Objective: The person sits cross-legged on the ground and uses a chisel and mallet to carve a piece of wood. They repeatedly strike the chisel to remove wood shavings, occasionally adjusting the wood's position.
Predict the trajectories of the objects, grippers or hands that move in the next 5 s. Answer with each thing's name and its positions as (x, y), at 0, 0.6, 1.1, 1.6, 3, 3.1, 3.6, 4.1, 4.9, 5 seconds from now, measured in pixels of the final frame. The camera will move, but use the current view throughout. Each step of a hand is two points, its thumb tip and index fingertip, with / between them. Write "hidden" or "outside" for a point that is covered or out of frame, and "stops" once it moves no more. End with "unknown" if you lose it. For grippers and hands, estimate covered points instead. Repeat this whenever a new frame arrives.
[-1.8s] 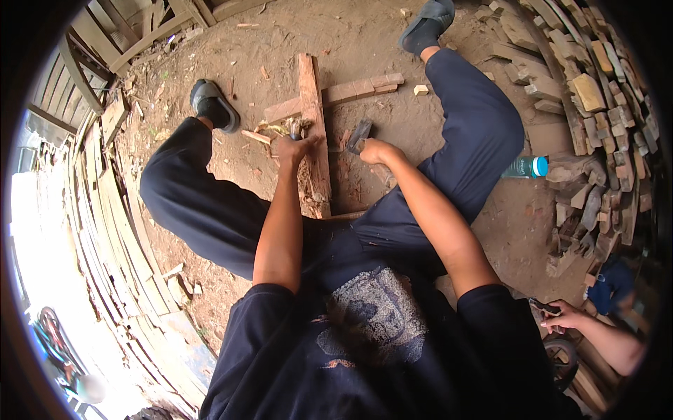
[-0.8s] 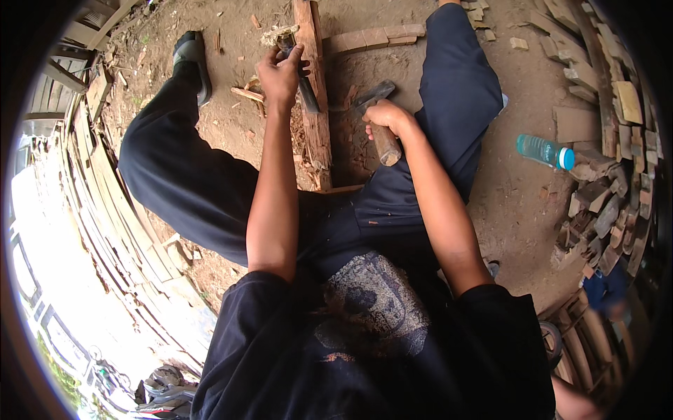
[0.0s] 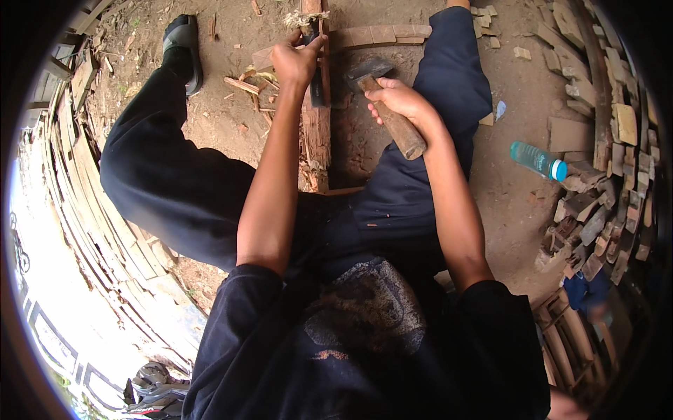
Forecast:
hammer with wooden handle: (387, 109) (377, 12) (378, 15) (379, 13) (380, 15) (382, 9) (377, 18) (387, 27) (429, 13) (393, 20)
chisel with frayed handle end: (313, 61) (316, 56) (322, 63) (319, 64) (322, 59) (321, 59) (325, 79) (316, 64) (326, 61) (321, 63)
left hand: (326, 39)/(295, 32) (325, 38)/(297, 29) (336, 45)/(310, 36) (334, 45)/(314, 45) (335, 40)/(312, 35) (334, 42)/(312, 37) (339, 56)/(320, 57) (335, 42)/(316, 44) stops
right hand: (368, 95)/(377, 83) (340, 2)/(341, 5) (347, 7)/(348, 13) (343, 10)/(343, 14) (350, 1)/(348, 5) (352, 3)/(352, 8) (362, 22)/(348, 12) (360, 13)/outside outside outside

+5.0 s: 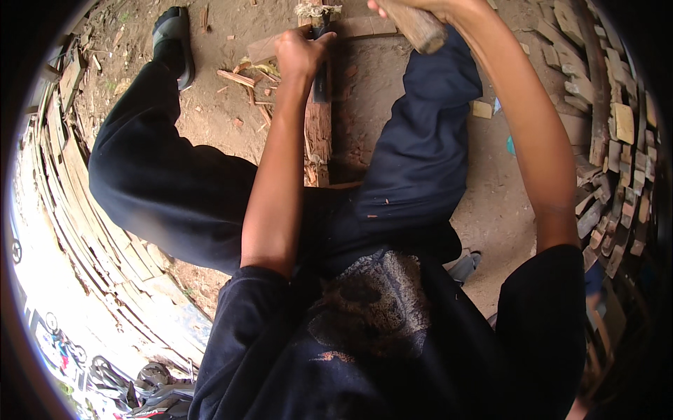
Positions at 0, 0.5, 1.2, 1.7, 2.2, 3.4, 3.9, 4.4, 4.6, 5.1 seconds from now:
hammer with wooden handle: (403, 13) (414, 17) (418, 27) (408, 28) (374, 54) (374, 109) (373, 108) (376, 109) (375, 110) (379, 105)
chisel with frayed handle end: (320, 55) (322, 59) (324, 69) (324, 68) (323, 92) (314, 103) (298, 91) (301, 84) (295, 77) (298, 78)
left hand: (336, 34)/(317, 36) (340, 39)/(319, 35) (336, 52)/(316, 46) (333, 53)/(313, 43) (336, 71)/(316, 65) (329, 83)/(311, 83) (305, 68)/(287, 63) (305, 62)/(293, 58) (298, 56)/(283, 53) (303, 52)/(289, 51)
right hand: outside outside (398, 16)/outside (385, 21)/(369, 1) (365, 62)/(351, 33) (359, 101)/(372, 86) (358, 98)/(368, 87) (359, 99)/(370, 88) (358, 99)/(370, 88) (362, 88)/(362, 92)

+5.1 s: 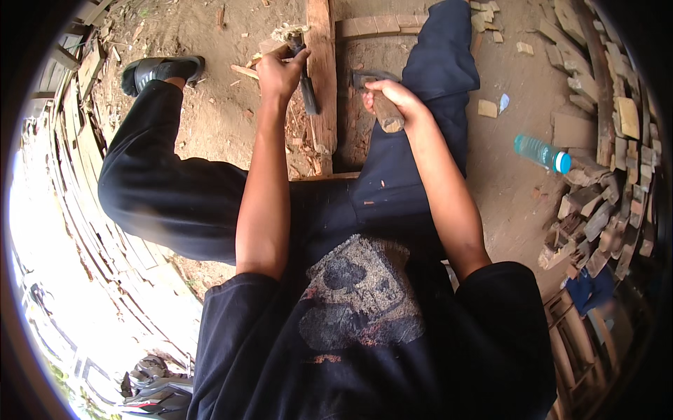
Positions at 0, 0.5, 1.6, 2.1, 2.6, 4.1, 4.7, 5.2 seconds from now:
hammer with wooden handle: (382, 101) (387, 21) (363, 32) (367, 17) (363, 28) (359, 17) (352, 43) (356, 55)
chisel with frayed handle end: (304, 73) (311, 72) (314, 73) (312, 77) (314, 78) (316, 84) (315, 92) (316, 108)
left hand: (309, 49)/(296, 49) (320, 52)/(306, 54) (321, 56)/(305, 52) (319, 55)/(304, 57) (323, 59)/(309, 55) (322, 65)/(310, 61) (323, 69)/(307, 63) (327, 82)/(313, 81)
right hand: (365, 84)/(365, 88) (357, 3)/outside (334, 25)/(338, 26) (331, 3)/(334, 9) (324, 14)/(328, 22) (332, 17)/(331, 21) (331, 38)/(331, 44) (334, 55)/(329, 40)

